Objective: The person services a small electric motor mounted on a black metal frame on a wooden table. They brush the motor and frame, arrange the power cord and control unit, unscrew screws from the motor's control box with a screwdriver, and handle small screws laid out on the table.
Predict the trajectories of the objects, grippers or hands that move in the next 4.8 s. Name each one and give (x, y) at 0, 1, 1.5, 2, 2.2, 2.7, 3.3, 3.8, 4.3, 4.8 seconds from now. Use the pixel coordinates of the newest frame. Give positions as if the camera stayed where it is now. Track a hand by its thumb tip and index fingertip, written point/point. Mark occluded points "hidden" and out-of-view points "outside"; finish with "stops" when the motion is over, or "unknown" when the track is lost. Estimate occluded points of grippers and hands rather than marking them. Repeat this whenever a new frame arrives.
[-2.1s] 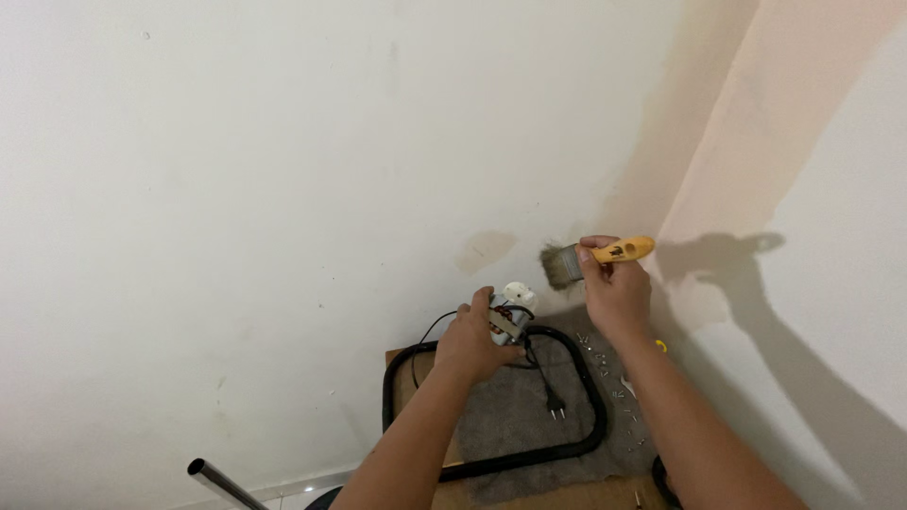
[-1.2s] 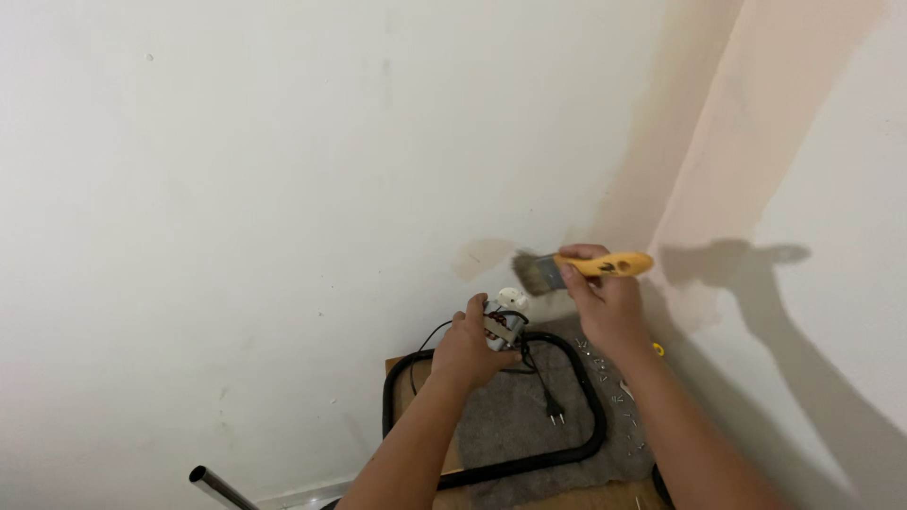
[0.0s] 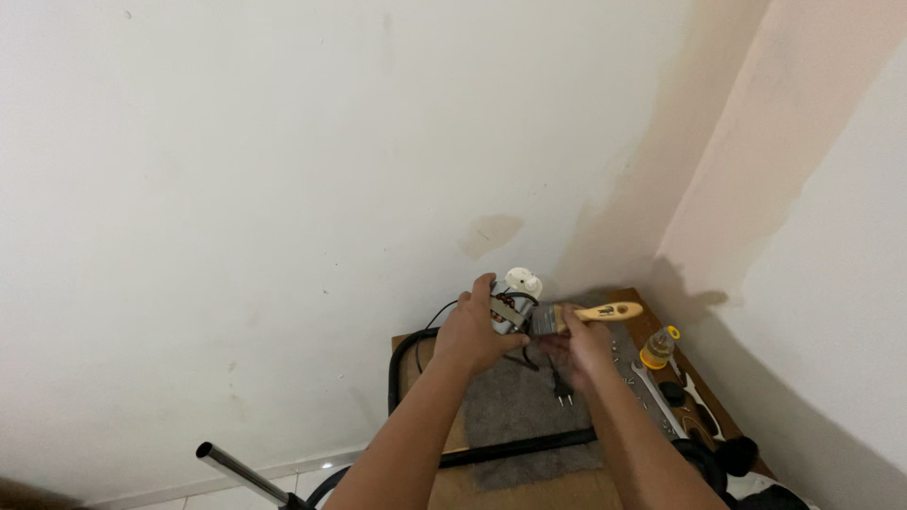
paintbrush with wooden handle: (584, 315) (583, 325) (508, 294) (395, 266) (399, 265) (460, 286) (450, 311) (443, 302) (442, 337) (466, 310)
left hand: (525, 346)/(488, 276) (530, 344)/(493, 272) (524, 321)/(477, 250) (422, 259)/(418, 261) (413, 252)/(416, 254) (471, 285)/(469, 273) (473, 303)/(466, 299) (461, 288)/(463, 281) (458, 327)/(461, 327) (487, 289)/(490, 286)
right hand: (566, 301)/(554, 303) (557, 327)/(562, 307) (499, 302)/(497, 280) (516, 261)/(531, 257) (517, 275)/(525, 269) (540, 285)/(548, 274) (540, 290)/(549, 276) (540, 291)/(548, 279) (542, 294)/(549, 283) (543, 300)/(552, 288)

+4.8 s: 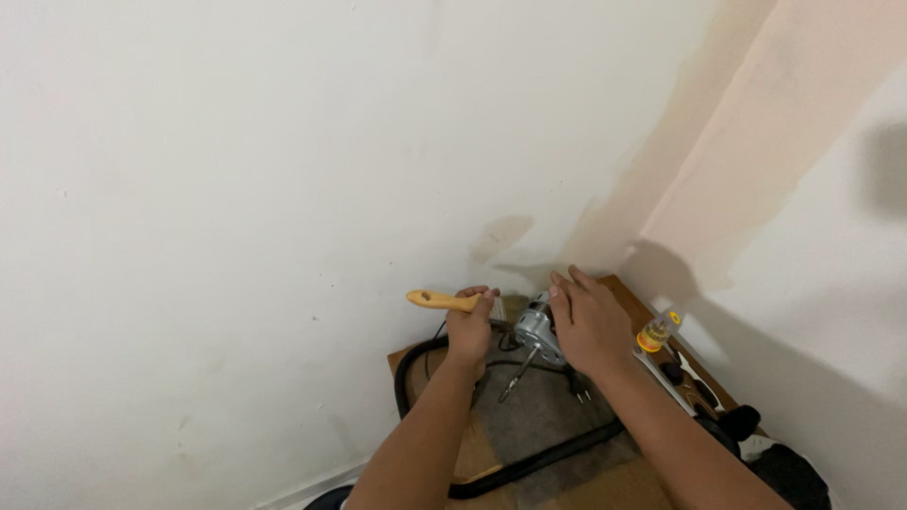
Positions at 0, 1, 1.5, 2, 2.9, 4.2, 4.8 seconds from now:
paintbrush with wooden handle: (469, 305) (429, 326) (437, 331) (396, 358) (467, 477) (584, 458) (632, 483)
left hand: (492, 281)/(492, 277) (445, 302)/(443, 303) (462, 313)/(461, 313) (414, 338)/(420, 338) (480, 461)/(492, 476) outside/(439, 494) outside/(441, 496)
right hand: (557, 289)/(557, 274) (554, 296)/(552, 285) (552, 299)/(550, 286) (549, 296)/(548, 288) outside/(503, 472) (587, 496)/(611, 467) outside/(642, 471)

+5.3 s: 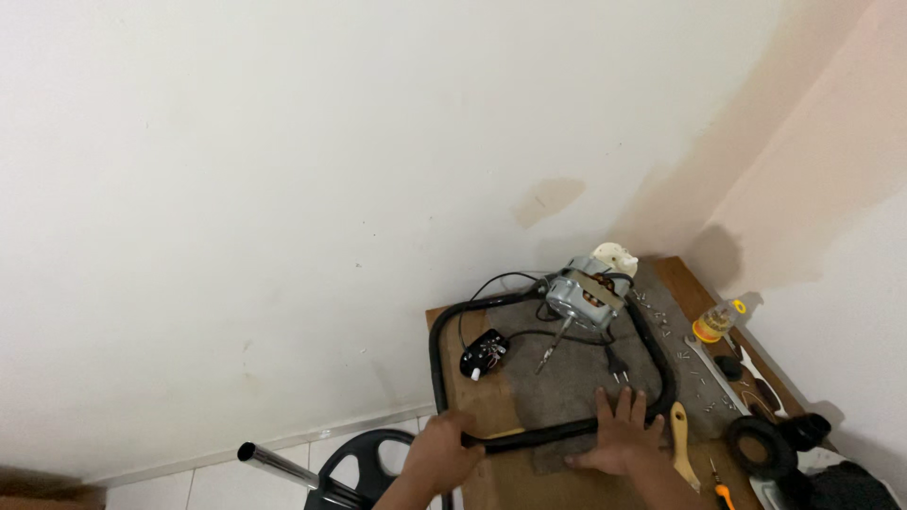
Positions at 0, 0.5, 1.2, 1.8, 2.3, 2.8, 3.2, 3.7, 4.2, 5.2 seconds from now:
black speed control box: (483, 354) (486, 344) (489, 254) (569, 204) (531, 211) (460, 221) (425, 226) (392, 337) (400, 401) (547, 469)
black power cord with plug: (595, 341) (595, 341) (593, 329) (594, 337) (631, 192) (742, 221) (745, 227) (642, 406) (601, 409) (651, 455)
left hand: (483, 449)/(469, 411) (489, 352)/(456, 345) (486, 262)/(481, 252) (551, 216)/(573, 190) (516, 218)/(534, 187) (463, 208)/(466, 184) (430, 204)/(428, 198) (382, 309)/(402, 303) (408, 377)/(432, 375) (540, 490)/(552, 401)
right hand: (565, 463)/(600, 386) (604, 422)/(595, 392) (596, 391)/(592, 370) (640, 243)/(653, 203) (624, 181)/(620, 176) (716, 203)/(722, 227) (724, 208)/(723, 242) (640, 343)/(619, 362) (612, 400)/(597, 395) (580, 425)/(554, 403)

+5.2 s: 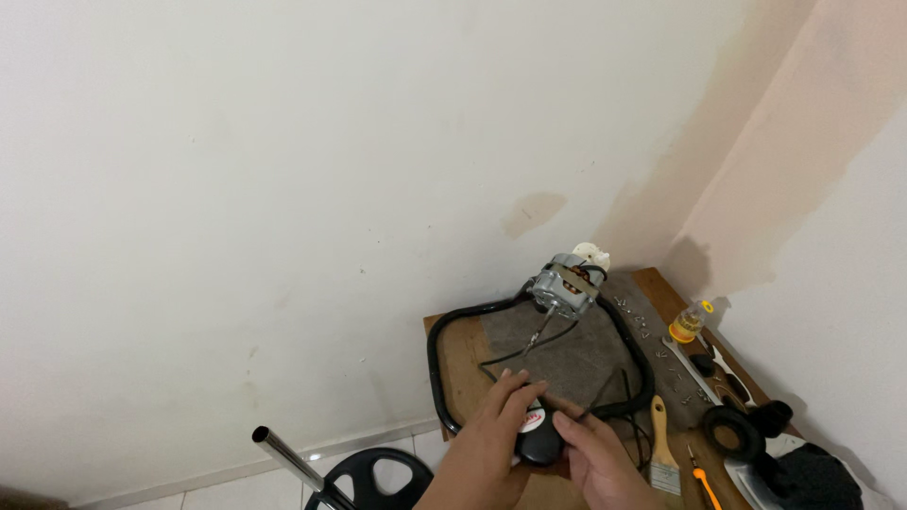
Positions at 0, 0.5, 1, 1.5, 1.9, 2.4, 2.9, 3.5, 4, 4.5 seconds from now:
black speed control box: (536, 432) (530, 425) (493, 417) (500, 420) (508, 425) (500, 421) (467, 422) (494, 450) (480, 456) (483, 464)
black power cord with plug: (618, 411) (632, 429) (610, 422) (610, 422) (610, 422) (610, 422) (610, 422) (610, 422) (640, 498) (629, 506)
left hand: (531, 463)/(539, 384) (493, 397)/(517, 399) (471, 390)/(492, 388) (485, 393)/(500, 390) (499, 401)/(510, 398) (496, 397)/(502, 394) (443, 385)/(477, 393) (505, 431)/(480, 417) (497, 446)/(477, 449) (459, 452)/(478, 447)
right hand: (565, 413)/(541, 398) (563, 423)/(540, 396) (576, 430)/(561, 422) (558, 432)/(555, 413) (538, 441)/(539, 427) (537, 417)/(536, 411) (569, 468)/(563, 451) (556, 443)/(557, 431) outside/(525, 500) outside

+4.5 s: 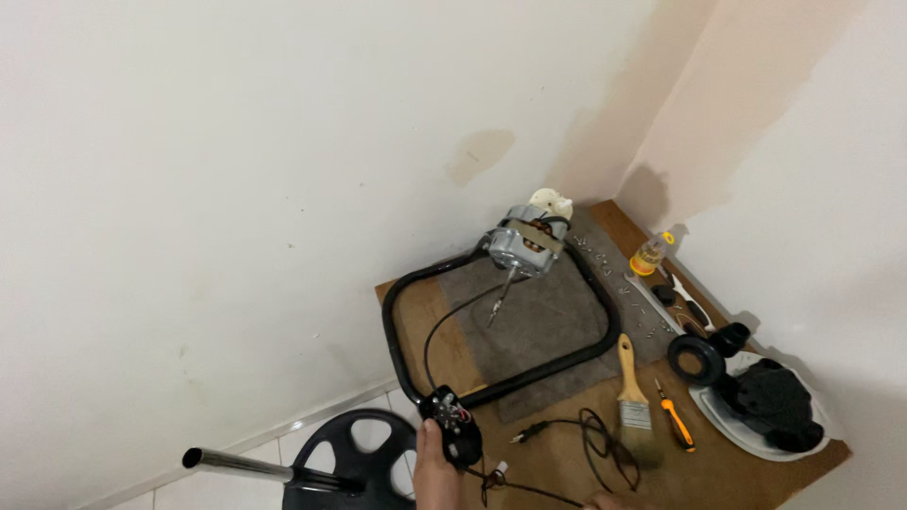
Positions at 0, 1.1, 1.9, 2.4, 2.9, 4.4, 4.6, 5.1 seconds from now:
paintbrush with wooden handle: (633, 397) (639, 398) (631, 436) (574, 421) (555, 404) (548, 499) (566, 459) (634, 439)
black speed control box: (452, 425) (508, 485) (517, 491) (518, 488) (507, 479) (502, 476) (502, 476) (476, 476)
black power cord with plug: (602, 453) outside stops
left hand: (426, 418)/(445, 408) (505, 463)/(479, 453) (519, 480)/(505, 456) (518, 484)/(515, 463) (508, 475)/(508, 456) (500, 470)/(500, 450) (500, 465)/(497, 450) (481, 467)/(445, 445)
right hand: (556, 502)/(559, 497) (601, 425)/(618, 385) (567, 437)/(565, 414) (539, 422)/(533, 400) (538, 414)/(533, 394) outside (548, 476)/(551, 456) (598, 446)/(605, 419)

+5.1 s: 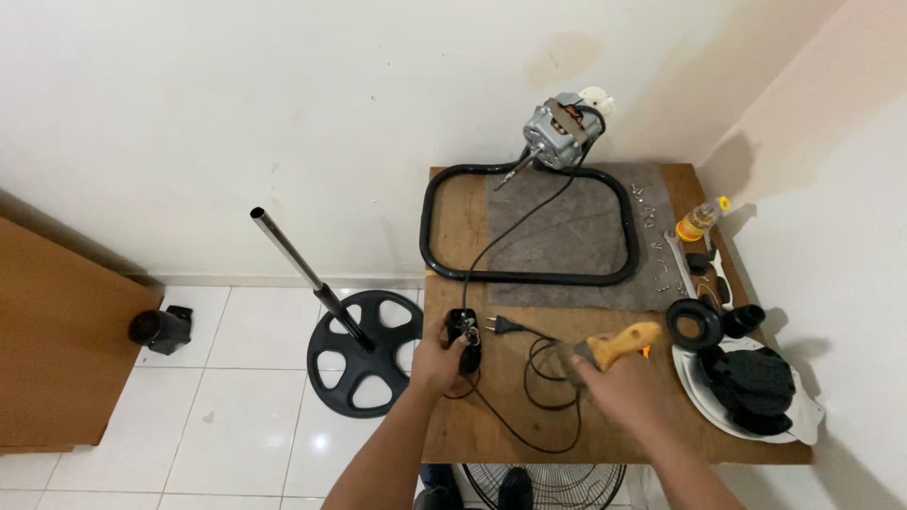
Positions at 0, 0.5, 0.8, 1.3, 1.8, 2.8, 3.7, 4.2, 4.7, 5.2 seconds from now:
paintbrush with wooden handle: (607, 350) (589, 339) (579, 354) (584, 366) stops
black speed control box: (463, 340) (448, 332) (442, 327) (469, 317) (460, 328) (471, 326) (487, 326) (460, 329) (443, 341) (449, 330)
orange and black screwdriver: (646, 351) (646, 351) (646, 351) (646, 351) (646, 351) (646, 351) (646, 351) (636, 346) (628, 343) (483, 305)
left hand: (469, 333)/(448, 309) (433, 330)/(458, 338) (419, 336)/(451, 330) (445, 327)/(473, 326) (434, 331)/(463, 331) (483, 350)/(476, 339) (494, 345)/(463, 320) (460, 350)/(448, 331) (444, 355)/(412, 330) (449, 355)/(421, 328)
right hand: (578, 361)/(597, 347) (592, 350)/(602, 334) (585, 358)/(593, 343) (493, 357)/(484, 331) (530, 334)/(527, 334) (507, 314)/(497, 311) (513, 313)/(506, 321) (594, 335)/(603, 320) (624, 357)/(635, 334) (494, 314)/(496, 302)

